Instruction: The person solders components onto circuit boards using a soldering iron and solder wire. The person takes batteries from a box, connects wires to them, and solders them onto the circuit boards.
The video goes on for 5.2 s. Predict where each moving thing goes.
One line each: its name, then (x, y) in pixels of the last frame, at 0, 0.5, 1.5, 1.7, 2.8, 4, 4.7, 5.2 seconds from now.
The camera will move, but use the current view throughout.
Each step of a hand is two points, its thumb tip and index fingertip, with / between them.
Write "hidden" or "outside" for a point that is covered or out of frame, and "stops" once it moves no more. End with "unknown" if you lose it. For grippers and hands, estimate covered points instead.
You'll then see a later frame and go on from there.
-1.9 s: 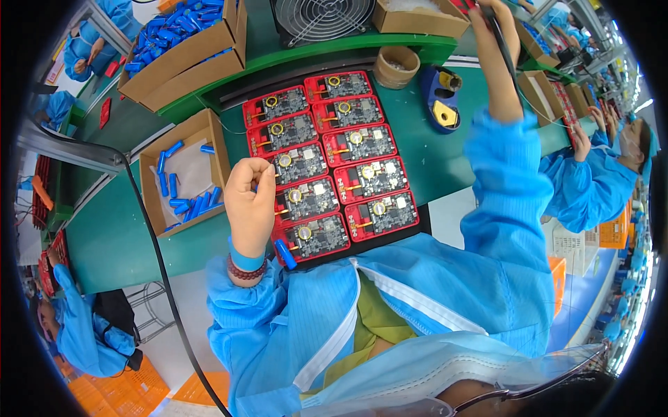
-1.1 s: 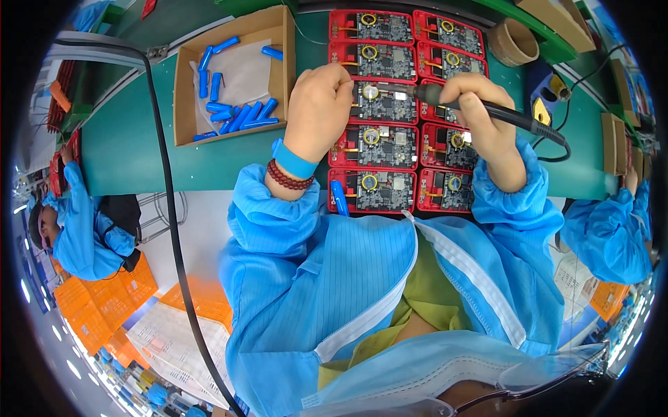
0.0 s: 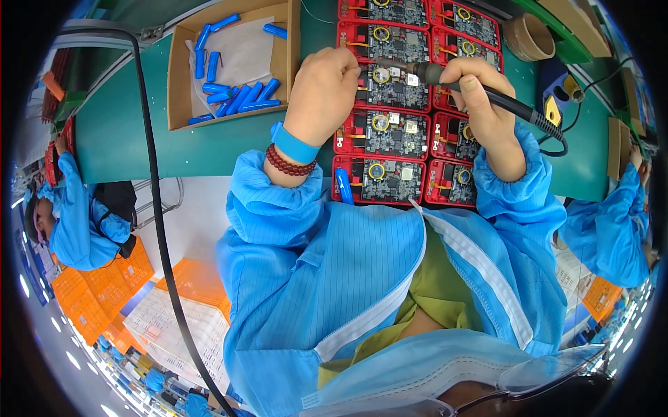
soldering iron: (467, 85) (461, 85) (503, 103) (542, 133) (475, 114) (498, 134) (499, 135) (478, 140)
blue battery: (276, 30) (276, 30) (276, 30) (276, 30) (412, 112) (415, 134) (412, 139) hidden
left hand: (354, 68)/(350, 68) (356, 69)/(350, 69) (353, 66)/(348, 66) (325, 45)/(325, 42) (421, 129)/(423, 102) (449, 134)/(451, 125) (441, 143)/(440, 137) (444, 134)/(446, 132)
right hand: (458, 78)/(443, 79) (451, 76)/(438, 77) (519, 112)/(494, 95) (569, 161)/(542, 124) (441, 127)/(454, 85) (473, 139)/(486, 119) (477, 135)/(486, 117) (466, 144)/(474, 133)

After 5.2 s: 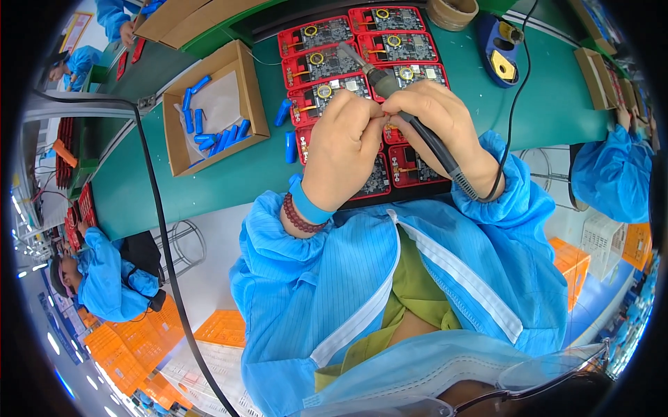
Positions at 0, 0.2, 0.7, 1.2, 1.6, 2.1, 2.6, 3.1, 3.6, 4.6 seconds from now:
soldering iron: (405, 111) (462, 91) (417, 98) outside outside (461, 1) (370, 39) stops
left hand: (379, 119)/(377, 116) (342, 101)/(338, 103) (373, 110)/(369, 108) (300, 91)/(297, 93) (286, 79)/(284, 83) (297, 58)/(295, 63) (301, 60)/(299, 65) stops
right hand: (401, 119)/(393, 104) (438, 94)/(439, 78) (401, 104)/(399, 83) unknown

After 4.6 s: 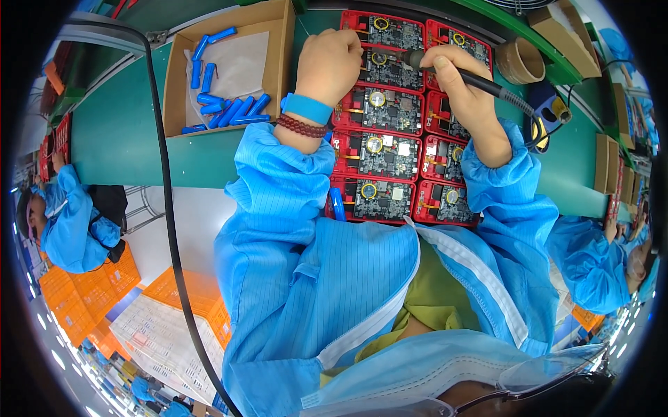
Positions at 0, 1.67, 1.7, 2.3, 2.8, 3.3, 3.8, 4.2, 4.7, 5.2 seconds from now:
soldering iron: (449, 69) (528, 171) (525, 171) (474, 161) (484, 173) (467, 176) (553, 169) (619, 71) (524, 162) (531, 164)
blue battery: (221, 35) (258, 33) (279, 49) (443, 168) (438, 197) hidden hidden hidden hidden hidden
left hand: (357, 48)/(351, 48) (250, 34)/(254, 19) (272, 44)/(278, 29) (429, 142)/(430, 142) (437, 170)/(432, 168) (438, 169)/(436, 167) (369, 95)/(367, 100) (321, 105)/(318, 113) (328, 108)/(327, 117) (322, 108)/(319, 119)
right hand: (434, 60)/(425, 61) (538, 189)/(520, 161) (534, 186)/(517, 160) (447, 164)/(460, 143) (466, 171)/(472, 155) (451, 181)/(462, 166) (542, 162)/(552, 159) unknown

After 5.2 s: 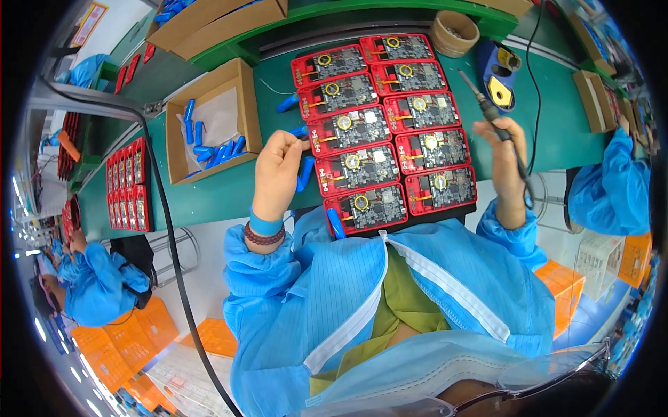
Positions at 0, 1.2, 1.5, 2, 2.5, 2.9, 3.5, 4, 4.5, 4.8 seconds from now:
soldering iron: (499, 127) (376, 44) (375, 45) (376, 43) (377, 43) (374, 45) stops
left hand: (299, 139)/(299, 148) (308, 57)/(306, 61) (308, 55)/(304, 59) (310, 57)/(307, 61) stops
right hand: (507, 141)/(497, 119) (355, 39)/(351, 50) (353, 39)/(350, 50) (358, 37)/(352, 48) (359, 38)/(352, 49) (358, 38)/(350, 48) (356, 40)/(350, 49) stops

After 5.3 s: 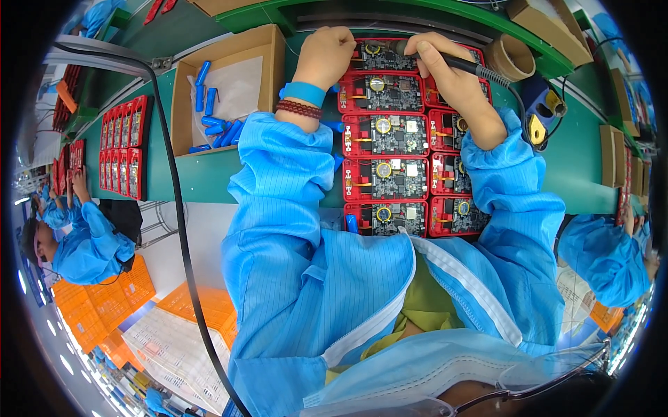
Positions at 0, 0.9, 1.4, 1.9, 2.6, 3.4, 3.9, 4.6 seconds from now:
soldering iron: (437, 57) (437, 58) (475, 59) (553, 174) (514, 197) (549, 195) (512, 197) (500, 206)
blue battery: (210, 101) (210, 101) (210, 101) (210, 101) (210, 101) (323, 138) (427, 184) (457, 240)
circuit board in red case: (380, 55) (380, 55) (380, 55) (378, 48) (392, 47) stops
left hand: (352, 43)/(351, 43) (352, 41)/(350, 43) (353, 41)/(350, 43) (343, 46)/(337, 31) (364, 138)/(346, 107) (205, 79)/(200, 69) (415, 167)/(419, 162) (466, 204)/(465, 201)
right hand: (419, 46)/(408, 51) (417, 48)/(406, 53) (466, 47)/(447, 47) (561, 206)/(549, 178) (513, 221)/(515, 194) (552, 220)/(550, 190) (489, 214)/(502, 187) (480, 207)/(493, 202)

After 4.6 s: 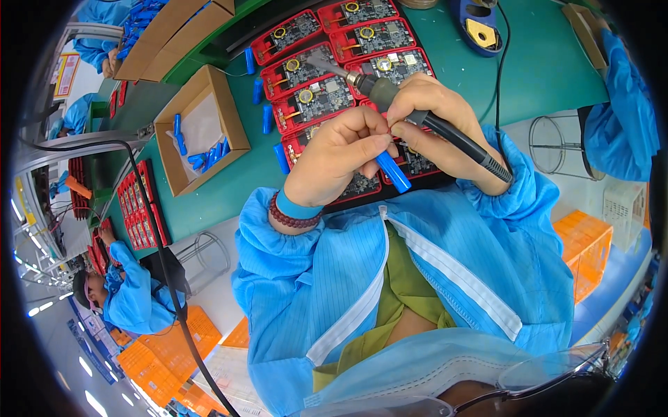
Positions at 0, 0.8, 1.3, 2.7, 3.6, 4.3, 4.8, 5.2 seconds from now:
soldering iron: (415, 115) (407, 122) outside (481, 162) (479, 158) (498, 128) (505, 112) (530, 98)
blue battery: (394, 172) (350, 162) (328, 158) hidden hidden hidden hidden (383, 168)
left hand: (381, 131)/(386, 130) (384, 127)/(380, 125) (317, 120)/(314, 124) (388, 147)/(385, 146) (387, 144)/(386, 144) (389, 145)/(388, 145) (373, 151)/(373, 147) (192, 142)/(192, 137)

